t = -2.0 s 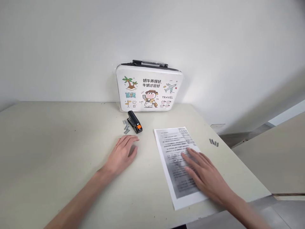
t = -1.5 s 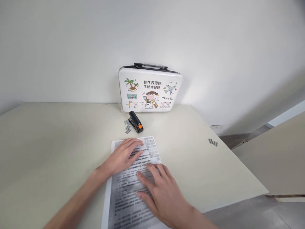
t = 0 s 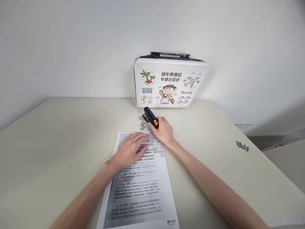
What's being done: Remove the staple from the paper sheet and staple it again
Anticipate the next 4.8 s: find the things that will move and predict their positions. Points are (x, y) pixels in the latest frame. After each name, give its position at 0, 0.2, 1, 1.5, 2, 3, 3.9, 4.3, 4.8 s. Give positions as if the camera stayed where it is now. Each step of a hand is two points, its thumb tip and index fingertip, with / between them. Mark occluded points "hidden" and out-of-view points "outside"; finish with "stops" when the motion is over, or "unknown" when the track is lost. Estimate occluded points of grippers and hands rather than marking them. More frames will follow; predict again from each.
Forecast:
black stapler with orange button: (151, 118) (156, 118) (188, 141) (190, 142) (193, 141) stops
strip of metal staples: (143, 128) (143, 128) (143, 128) (143, 128) (143, 128) (149, 124) (170, 140) stops
left hand: (147, 146)/(151, 143) (148, 146)/(151, 143) (150, 155)/(150, 140) (153, 147)/(153, 140) (178, 144)/(175, 141) (150, 125)/(148, 126) (173, 141)/(172, 141) stops
right hand: (150, 123)/(155, 123) (157, 123)/(161, 125) (193, 145)/(195, 145) (200, 131)/(190, 135) (194, 142)/(192, 140) (195, 147)/(195, 144) stops

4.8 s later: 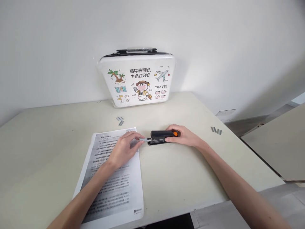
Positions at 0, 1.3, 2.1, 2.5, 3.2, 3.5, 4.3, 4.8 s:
printed paper sheets: (112, 174) (112, 174) (112, 174) (112, 174) (109, 183) (120, 180) (127, 185) (129, 187)
black stapler with orange button: (163, 137) (161, 144) (156, 151) (156, 150) (156, 150) (156, 148) (146, 156) (142, 159)
strip of metal staples: (143, 140) (148, 154) hidden hidden hidden hidden hidden hidden
left hand: (144, 140)/(145, 139) (148, 160)/(145, 156) (147, 159)/(142, 146) (115, 134)/(112, 132) (117, 135)/(114, 132) (121, 135)/(118, 134) (144, 172)/(145, 147) (144, 175)/(145, 148)
right hand: (165, 140)/(167, 137) (165, 146)/(162, 140) (159, 154)/(157, 147) (159, 154)/(158, 146) (158, 154)/(157, 147) (157, 154)/(158, 148) (138, 143)/(136, 145) (132, 147)/(129, 147)

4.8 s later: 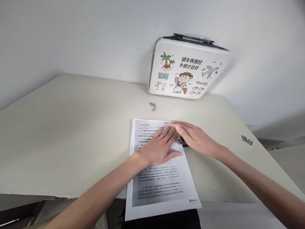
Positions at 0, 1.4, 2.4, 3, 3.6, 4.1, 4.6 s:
printed paper sheets: (159, 163) (160, 165) (156, 163) (162, 157) (204, 135) (220, 132) (217, 133)
black stapler with orange button: (184, 141) hidden (190, 139) (205, 124) (211, 122) (212, 120) (206, 122)
left hand: (184, 155)/(182, 133) (183, 153)/(180, 135) (180, 151)/(179, 131) (150, 160)/(160, 139) (207, 144)/(205, 129) (210, 131)/(208, 132) (184, 116)/(181, 116)
right hand: (178, 127)/(168, 128) (175, 131)/(167, 129) (188, 142)/(185, 135) (207, 127)/(205, 125) (214, 124)/(211, 120) (214, 122)/(212, 119) (207, 125)/(208, 121)

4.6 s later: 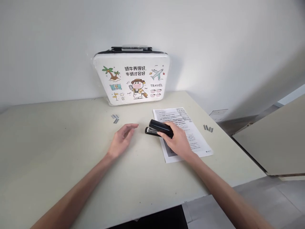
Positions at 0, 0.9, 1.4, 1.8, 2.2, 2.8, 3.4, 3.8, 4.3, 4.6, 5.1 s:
black stapler with orange button: (159, 129) (139, 132) (137, 133) (137, 134) (136, 134) (136, 133) (138, 130) (137, 130) (135, 130) (138, 128) (142, 126)
strip of metal staples: hidden hidden hidden hidden hidden (122, 139) (123, 130) (125, 128) (122, 130) (123, 133) (120, 133)
left hand: (135, 129)/(137, 128) (123, 124)/(124, 124) (122, 125)/(123, 126) (122, 125)/(123, 126) (115, 122)/(116, 123) (114, 119)/(117, 125) (111, 118)/(120, 123) (118, 126)/(129, 125) (119, 127)/(130, 125) (121, 125)/(127, 126) (124, 130)/(128, 123)
right hand: (160, 132)/(162, 127) (146, 129)/(143, 127) (152, 124)/(147, 127) (151, 126)/(147, 130) (150, 126)/(146, 131) (145, 134)/(145, 133) (146, 135)/(146, 131) (152, 135)/(142, 135) (147, 135)/(138, 139) (151, 133)/(143, 135) (156, 132)/(147, 131)

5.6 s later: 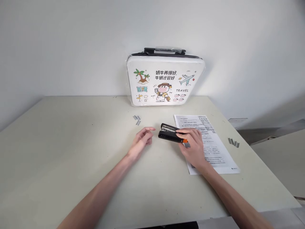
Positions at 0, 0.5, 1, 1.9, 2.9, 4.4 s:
printed paper sheets: (203, 142) (203, 142) (203, 142) (203, 142) (203, 142) (191, 152)
black stapler with orange button: (173, 134) (161, 123) (145, 115) stops
strip of metal staples: (145, 135) (143, 135) (142, 137) (207, 140) (243, 147) (241, 149)
left hand: (153, 135)/(155, 131) (146, 131)/(147, 130) (141, 126)/(145, 129) (157, 133)/(169, 139) (159, 133)/(167, 140) (163, 137)/(167, 141)
right hand: (181, 138)/(177, 137) (161, 127)/(166, 126) (144, 118)/(149, 117) (209, 144)/(208, 142) (249, 153)/(247, 152) (210, 179)/(205, 166)

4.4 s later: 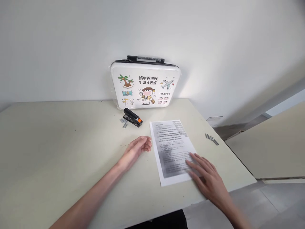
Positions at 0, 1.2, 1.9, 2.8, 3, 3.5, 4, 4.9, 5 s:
printed paper sheets: (173, 150) (118, 178) (116, 177) stops
black stapler with orange button: (132, 118) (132, 118) (132, 118) (131, 119) (138, 120) (155, 133) (160, 143) stops
left hand: (147, 138)/(151, 142) (146, 153)/(144, 135) (137, 152)/(137, 133) (136, 153)/(137, 136) (136, 153)/(137, 136) (135, 151)/(134, 132) (135, 148)/(135, 131) (132, 146)/(137, 134) (132, 146)/(137, 134)
right hand: (191, 172)/(186, 161) (134, 206)/(130, 193) (135, 200)/(131, 192) (136, 124)/(137, 120) (144, 124)/(145, 121) (162, 138)/(162, 133) (168, 144)/(165, 141) (172, 137)/(167, 140) (173, 136)/(167, 139)

